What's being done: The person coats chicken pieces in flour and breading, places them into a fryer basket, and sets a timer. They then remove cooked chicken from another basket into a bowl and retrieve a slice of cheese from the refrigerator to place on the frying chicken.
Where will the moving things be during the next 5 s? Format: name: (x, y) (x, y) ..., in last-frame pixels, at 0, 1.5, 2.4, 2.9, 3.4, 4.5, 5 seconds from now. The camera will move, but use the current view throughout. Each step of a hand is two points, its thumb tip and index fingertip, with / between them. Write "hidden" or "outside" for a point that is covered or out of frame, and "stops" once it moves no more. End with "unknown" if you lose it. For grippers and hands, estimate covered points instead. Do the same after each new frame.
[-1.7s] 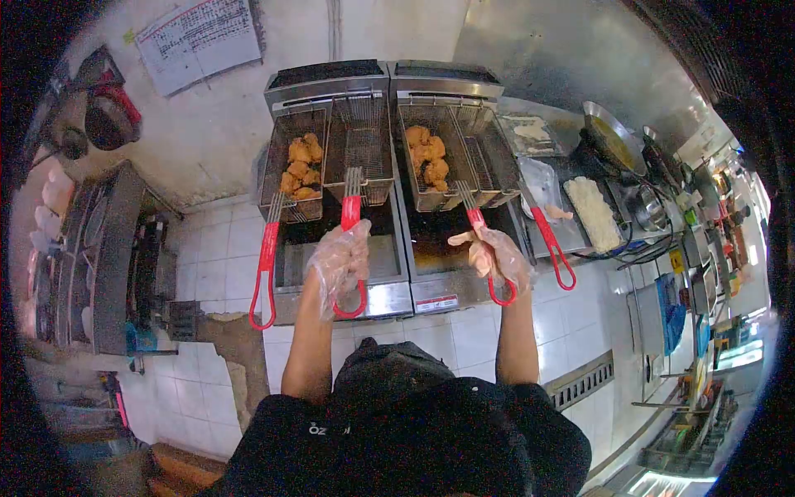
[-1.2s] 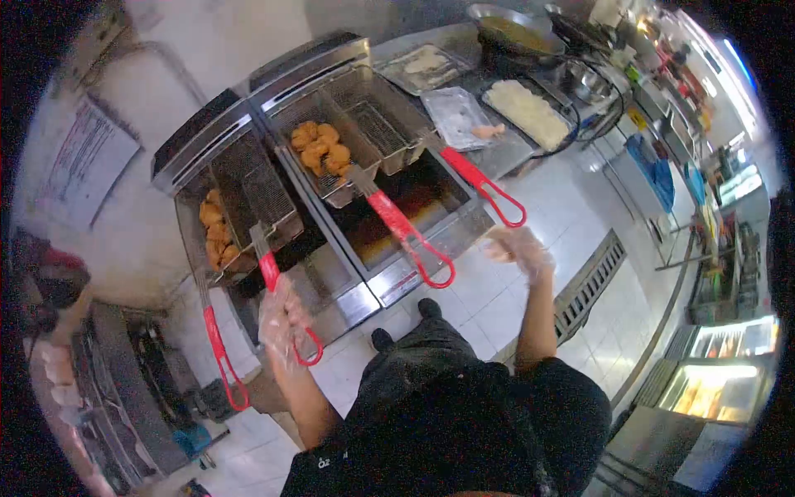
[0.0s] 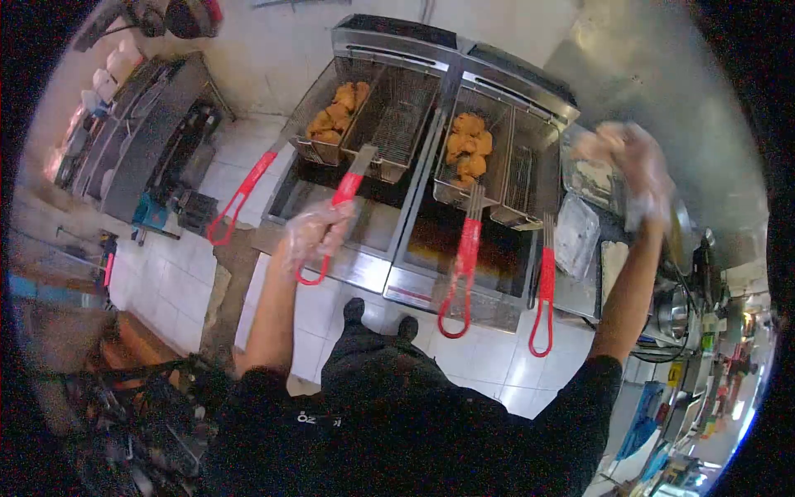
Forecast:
wire fryer basket with red handle: (386, 127) (373, 134) (388, 188) hidden hidden hidden hidden
breaded raw chicken drumstick: (589, 147) (371, 143) hidden hidden hidden hidden hidden
left hand: (353, 208)/(341, 223) (352, 238)/(349, 239) (369, 248)/(362, 263) (504, 370)/(498, 364) (599, 425)/(596, 420) (663, 459)/(660, 456) (661, 481)/(659, 478)
right hand: (614, 139)/(614, 133) (465, 430)/(475, 425) (440, 466)/(436, 460) (534, 454)/(532, 451) (478, 479)/(474, 479) (575, 495)/(576, 493) outside

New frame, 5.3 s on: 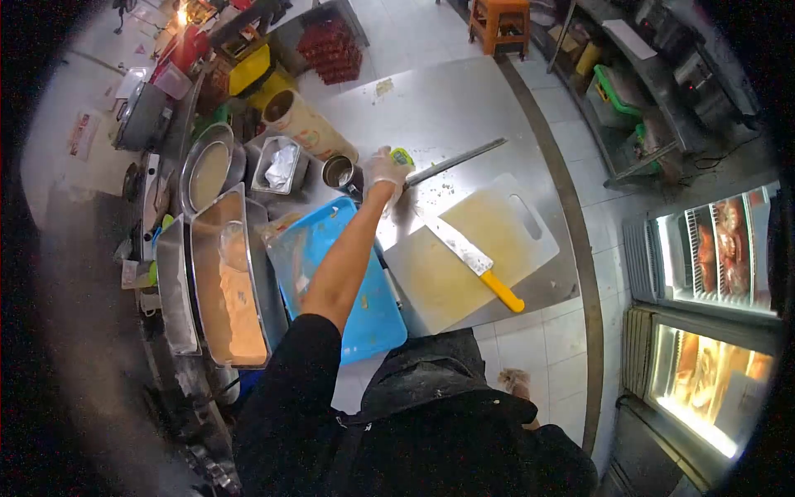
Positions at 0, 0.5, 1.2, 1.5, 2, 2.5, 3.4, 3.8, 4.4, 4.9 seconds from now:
green digital kitchen timer: (401, 159) (394, 160) (396, 240) (386, 252) (387, 253) (388, 257) (412, 261) (406, 271) (413, 272) (401, 232)
left hand: (412, 169)/(393, 155) (412, 168)/(407, 165) (402, 256)/(406, 242) (388, 272)/(394, 252) (386, 272)/(394, 255) (389, 276)/(397, 257) (419, 278)/(423, 260) (411, 288)/(414, 268) (433, 286)/(428, 271) (414, 237)/(408, 233)
right hand: (517, 371)/(508, 372) (538, 361)/(533, 362) (545, 337)/(542, 339) (535, 339)/(534, 341) (533, 336)/(530, 336) (531, 332)/(531, 334) (530, 246)/(532, 218) (447, 241)/(441, 217) (443, 215)/(417, 204) (504, 239)/(487, 233)

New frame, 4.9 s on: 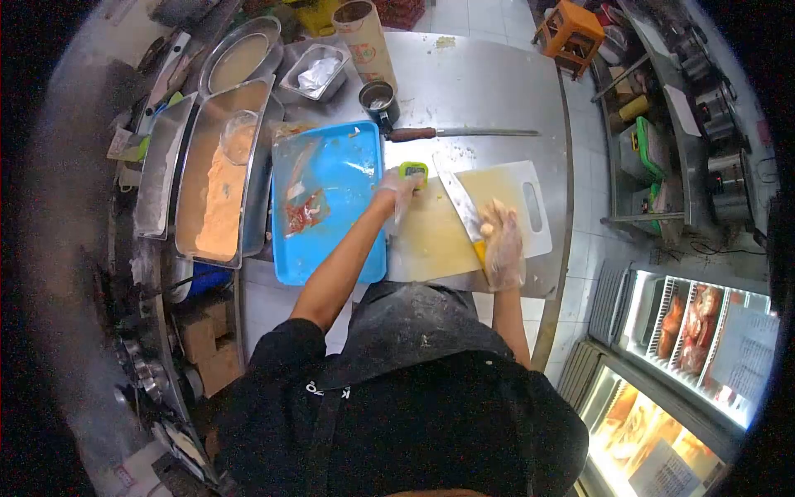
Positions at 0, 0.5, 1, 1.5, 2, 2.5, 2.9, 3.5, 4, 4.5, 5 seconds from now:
left hand: (425, 182)/(420, 177) (400, 185)/(396, 183) (270, 433)/(272, 420) outside outside outside outside outside outside outside outside
right hand: (515, 213)/(500, 203) (489, 221)/(479, 211) (279, 412)/(284, 409) outside outside outside outside outside outside outside outside

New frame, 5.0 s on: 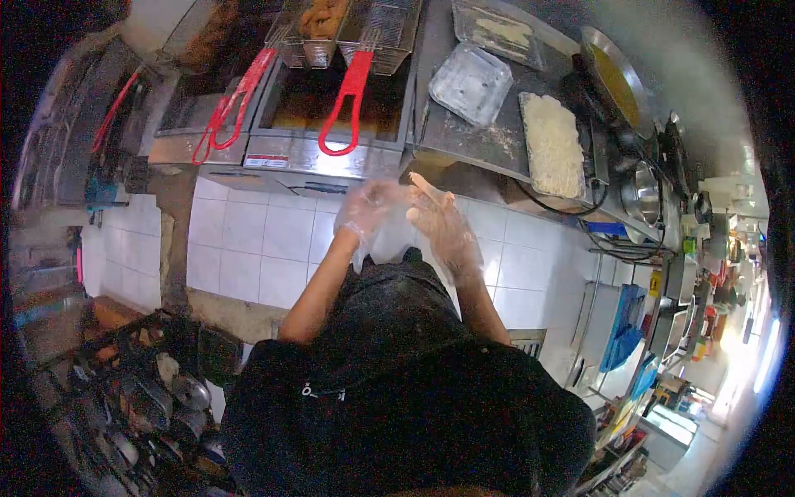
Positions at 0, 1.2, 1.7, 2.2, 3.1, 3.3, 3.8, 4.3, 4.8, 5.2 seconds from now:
left hand: (400, 201)/(394, 191) (374, 333)/(370, 335) (265, 416)/(265, 418) (256, 424)/(252, 425) (482, 436)/(488, 428) (405, 407)/(409, 403) (569, 370)/(565, 366) (572, 344)/(569, 355) (567, 330)/(565, 326) (630, 289)/(628, 291)
right hand: (444, 208)/(427, 191) (368, 331)/(367, 334) (324, 434)/(312, 423) (385, 422)/(365, 408) outside outside (619, 488)/(630, 486) (660, 451)/(667, 450) (686, 409)/(690, 404) (692, 371)/(699, 368)

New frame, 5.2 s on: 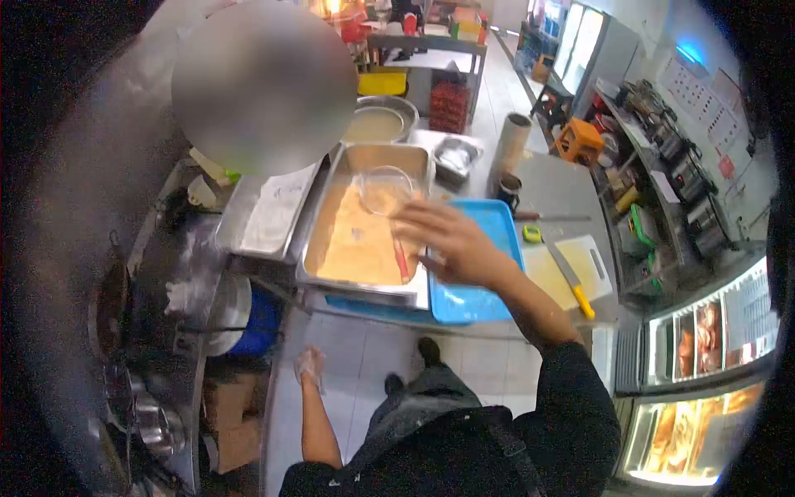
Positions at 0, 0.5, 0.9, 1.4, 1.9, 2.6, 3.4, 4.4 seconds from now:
clean clear plastic glove: hidden (449, 160) (451, 156) (449, 159) (450, 155) (449, 155) (504, 183) (546, 348)
left hand: (309, 351)/(315, 346) (357, 409)/(352, 415) (334, 383)/(343, 385) (336, 390)/(344, 390) (331, 383)/(341, 380) (339, 400)/(351, 396) (358, 399)/(362, 393) (543, 337)/(538, 334)
right hand: (423, 253)/(401, 231) (458, 165)/(460, 165) (454, 163)/(456, 159) (455, 160)/(458, 160) (456, 147)/(461, 148) (466, 134)/(472, 133) (550, 178)/(541, 189) (572, 322)/(568, 321)

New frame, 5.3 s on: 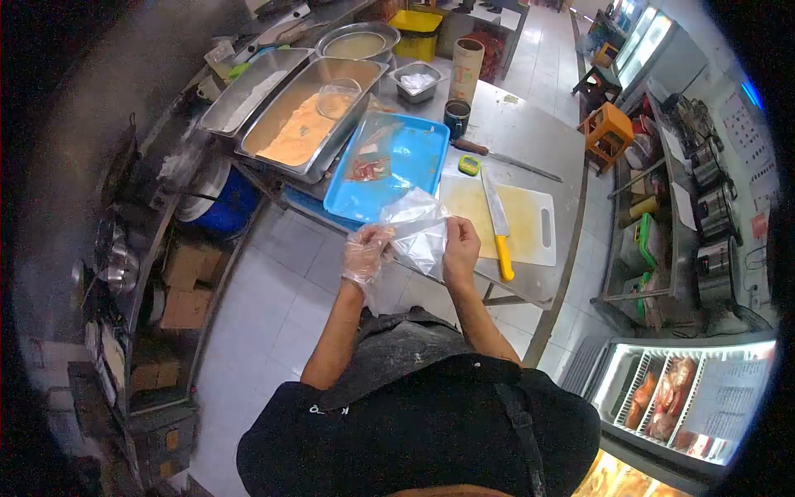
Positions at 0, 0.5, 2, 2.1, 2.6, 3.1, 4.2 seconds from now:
clean clear plastic glove: (415, 230) (349, 215) (280, 229) (286, 229) (378, 325) (464, 361) (532, 388)
left hand: (391, 233)/(393, 232) (329, 233)/(331, 237) (286, 209)/(287, 216) (298, 209)/(297, 216) (369, 313)/(360, 295) (460, 329)/(460, 326) (532, 370)/(525, 366)
right hand: (455, 221)/(448, 222) (392, 203)/(389, 208) (359, 116)/(358, 110) (331, 185)/(329, 175) (398, 323)/(402, 321) (501, 340)/(497, 336) (559, 374)/(558, 374)

